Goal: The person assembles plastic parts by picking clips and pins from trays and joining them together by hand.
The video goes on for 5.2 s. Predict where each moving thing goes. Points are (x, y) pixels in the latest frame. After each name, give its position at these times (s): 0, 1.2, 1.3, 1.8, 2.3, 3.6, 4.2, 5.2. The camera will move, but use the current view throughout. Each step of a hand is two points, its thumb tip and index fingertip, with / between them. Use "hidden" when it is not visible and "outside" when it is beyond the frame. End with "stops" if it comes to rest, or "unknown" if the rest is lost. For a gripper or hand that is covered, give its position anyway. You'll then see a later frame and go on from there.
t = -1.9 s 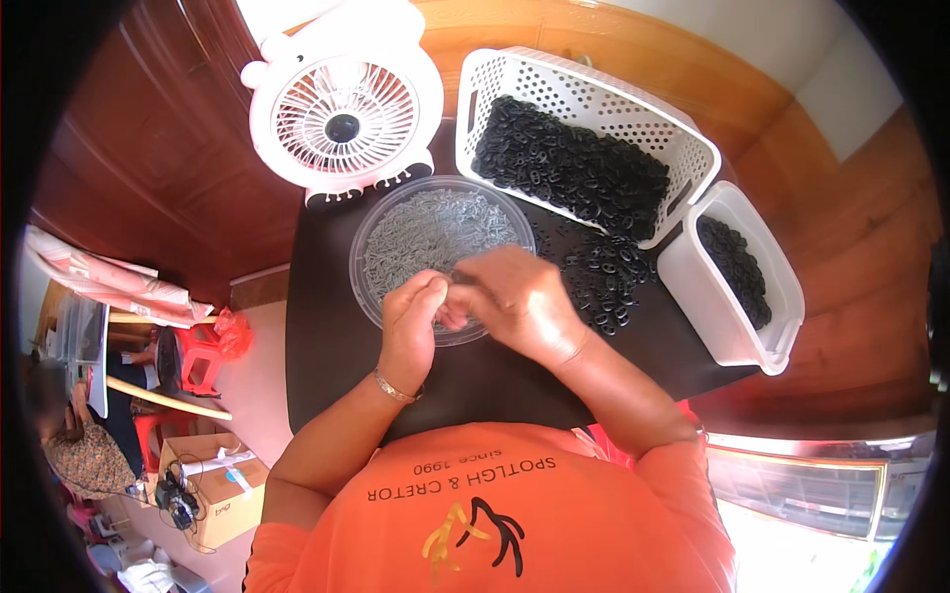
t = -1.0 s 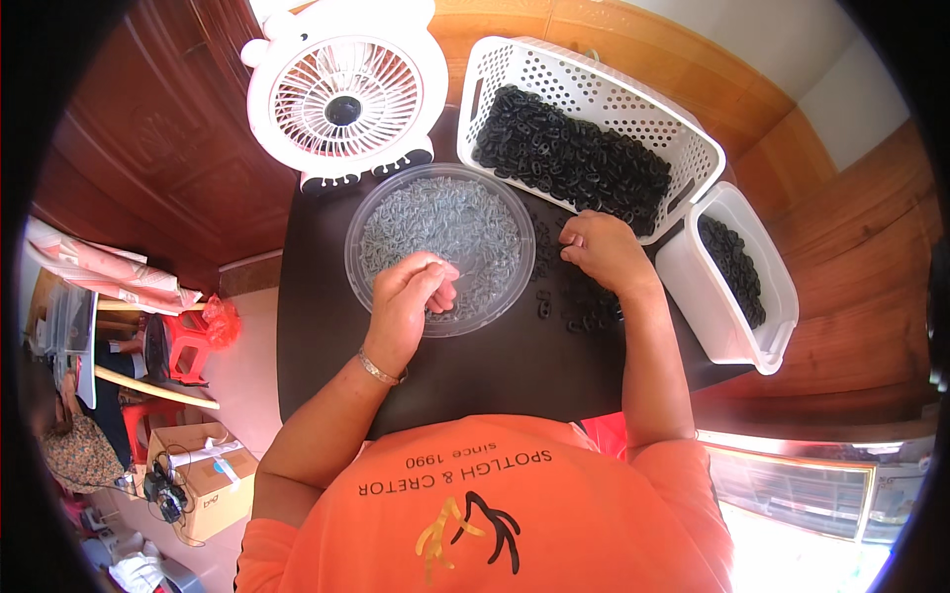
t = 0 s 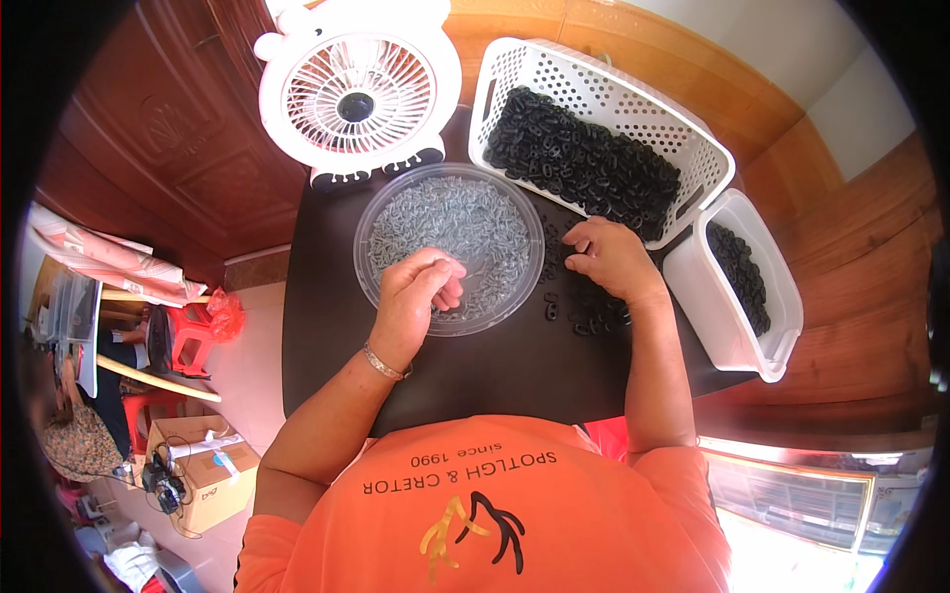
small black plastic clip piece: (572, 252) (474, 273) (475, 273) (466, 278) (433, 244) (415, 233) (415, 234) (450, 260)
left hand: (443, 264)/(460, 276) (465, 278)/(470, 283) (466, 274)/(470, 281) (458, 278)/(465, 288) (424, 246)/(432, 256) (410, 234)/(416, 241) (407, 233)/(412, 240) (443, 259)/(448, 267)
right hand: (577, 255)/(576, 245) (488, 281)/(489, 285) (489, 280)/(489, 283) (470, 296)/(469, 273) (441, 258)/(442, 236) (479, 256)/(480, 251) (469, 274)/(470, 272) (478, 258)/(471, 251)

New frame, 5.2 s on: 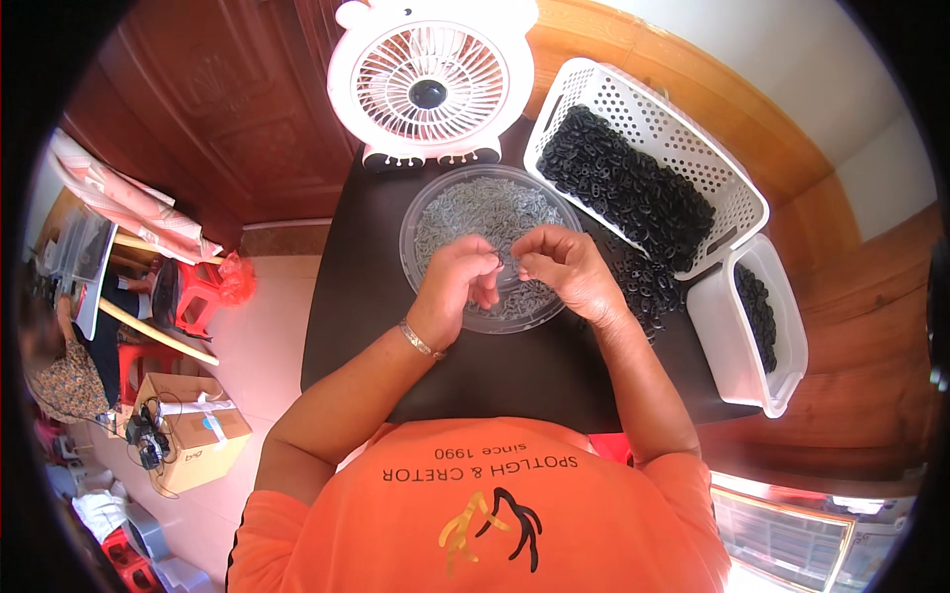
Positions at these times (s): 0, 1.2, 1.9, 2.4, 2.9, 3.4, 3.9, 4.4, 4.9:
small black plastic clip piece: (497, 259) (500, 260) (498, 262) (490, 257) (490, 256) (492, 258) (511, 279) stops
black plastic oval ring: hidden hidden hidden hidden (636, 343) (604, 339) (565, 281) (530, 256) (518, 263)
left hand: (491, 258)/(494, 266) (497, 268)/(498, 275) (497, 273)/(498, 282) (486, 260)/(486, 272) (484, 259)/(484, 272) (488, 259)/(489, 274) (500, 278)/(508, 288) stops
right hand: (523, 262)/(517, 255) (513, 254)/(510, 262) (508, 264)/(513, 272) (611, 241)/(612, 241) (644, 342)/(646, 334) (609, 346)/(617, 334) (570, 291)/(562, 266) (541, 257)/(536, 242) (530, 268)/(526, 254)

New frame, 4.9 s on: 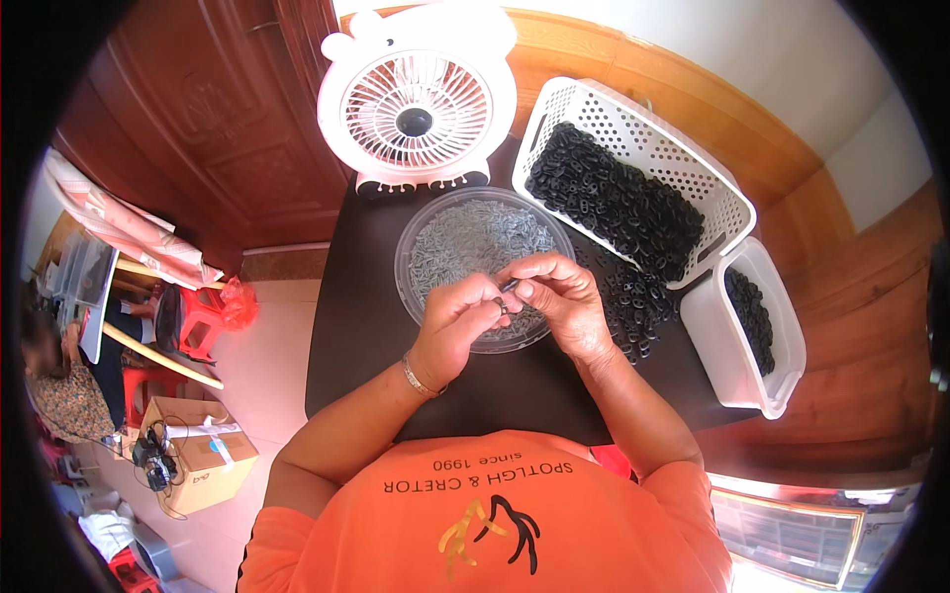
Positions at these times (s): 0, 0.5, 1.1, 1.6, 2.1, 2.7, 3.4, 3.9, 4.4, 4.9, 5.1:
small black plastic clip piece: (499, 304) (504, 301) (494, 286) (492, 287) (493, 287) (492, 288) (490, 286) hidden hidden hidden hidden
black plastic oval ring: (509, 285) (511, 277) (511, 276) (510, 277) (505, 281) (502, 283) (495, 282) (497, 293) (495, 297) (498, 302) (501, 305)
left hand: (496, 304)/(504, 314) (496, 298)/(506, 307) (491, 291)/(492, 301) (489, 290)/(491, 301) (489, 290)/(492, 302) (489, 294)/(492, 307) (484, 289)/(491, 297) (485, 284)/(490, 301) (482, 286)/(494, 302) (485, 293)/(492, 313) (487, 294)/(494, 316)
right hand: (521, 289)/(516, 275) (519, 285)/(516, 263) (522, 279)/(516, 267) (519, 281)/(518, 271) (516, 283)/(514, 275) (513, 284)/(511, 278) (491, 310)/(502, 278) (495, 313)/(500, 282) (492, 314)/(500, 286) (494, 319)/(502, 294) (495, 319)/(502, 296)

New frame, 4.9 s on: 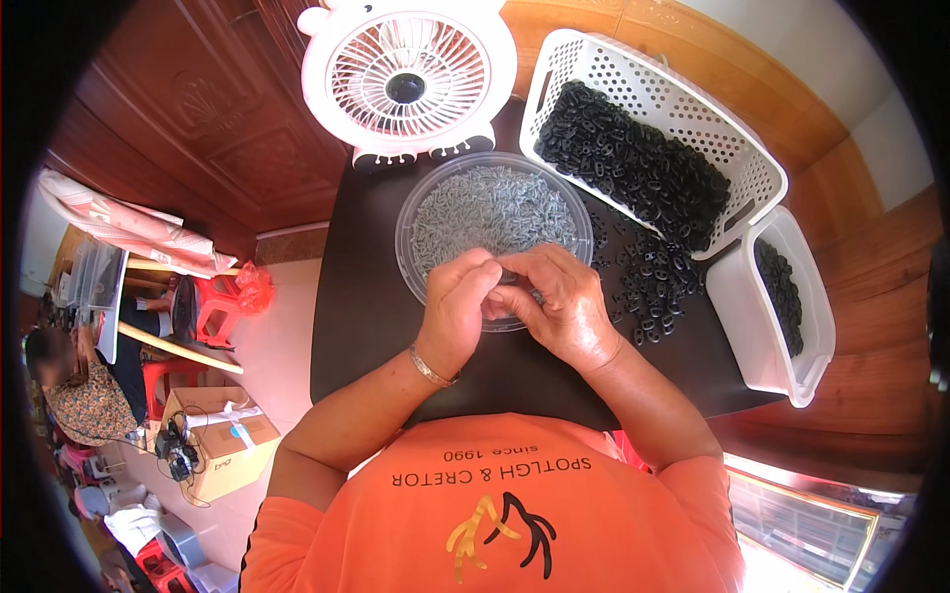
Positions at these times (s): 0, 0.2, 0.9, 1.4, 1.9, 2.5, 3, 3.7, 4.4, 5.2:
small black plastic clip piece: hidden hidden hidden hidden hidden (601, 266) (514, 266) (464, 226) (469, 226) (449, 215)
left hand: (492, 267)/(501, 289) (494, 268)/(502, 292) (494, 260)/(506, 279) (491, 257)/(501, 275) (490, 259)/(500, 277) (500, 261)/(510, 277) (507, 268)/(514, 281) (460, 227)/(466, 236) (464, 228)/(469, 236) (443, 213)/(447, 220)
right hand: (502, 295)/(509, 267) (503, 295)/(510, 269) (731, 229)/(748, 220) (635, 273)/(636, 266) (601, 277)/(606, 269) (611, 271)/(607, 263) (522, 267)/(518, 263) (518, 241)/(510, 229) (501, 249)/(495, 232) (496, 274)/(491, 267)

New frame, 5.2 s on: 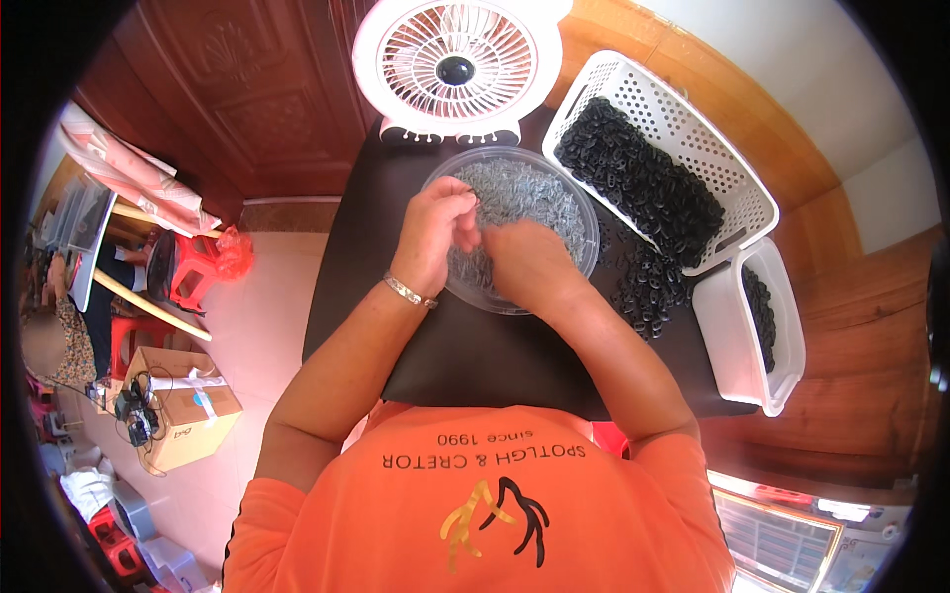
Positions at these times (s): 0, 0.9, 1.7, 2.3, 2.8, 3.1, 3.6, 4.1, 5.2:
small black plastic clip piece: (475, 197) (515, 237) (515, 237) (520, 238) (503, 225) (507, 228) (533, 260) (524, 248) (518, 247)
black plastic oval ring: hidden hidden hidden hidden (596, 311) (589, 311) (592, 287) (537, 243) (539, 243)
left hand: (470, 194)/(472, 202) (512, 242)/(509, 254) (513, 246)/(510, 256) (520, 249)/(517, 255) (498, 230)/(497, 244) (503, 234)/(499, 245) (524, 261)/(525, 271) (516, 246)/(526, 256) (513, 250)/(514, 262)
right hand: (504, 262)/(499, 255) (526, 229)/(523, 235) (532, 232)/(529, 241) (534, 233)/(542, 255) (604, 304)/(616, 303) (591, 318)/(599, 312) (596, 286)/(591, 275) (549, 245)/(540, 229) (549, 247)/(549, 239)

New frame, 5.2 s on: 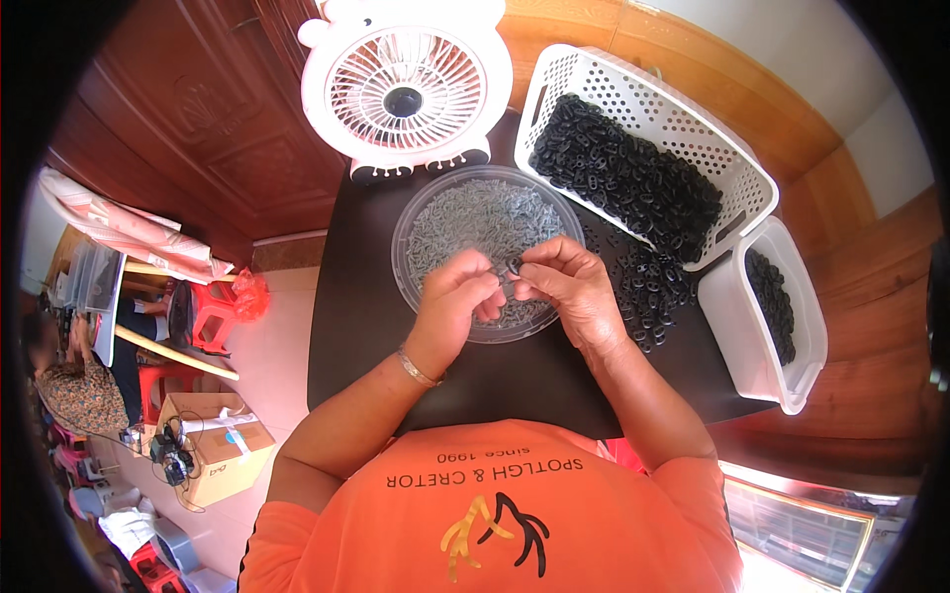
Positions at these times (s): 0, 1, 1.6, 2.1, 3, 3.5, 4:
black plastic oval ring: (515, 265) (501, 271) (502, 281) (503, 284) (509, 290) hidden hidden
left hand: (488, 277)/(493, 288) (491, 281)/(493, 292) (486, 271)/(499, 288) (489, 273)/(498, 291) (492, 283)/(493, 309) (489, 274)/(500, 279) (487, 272)/(495, 265)
right hand: (526, 269)/(526, 259) (509, 289)/(506, 268) (504, 299)/(505, 266) (505, 304)/(502, 262) (501, 305)/(505, 283) (665, 240)/(681, 215) unknown

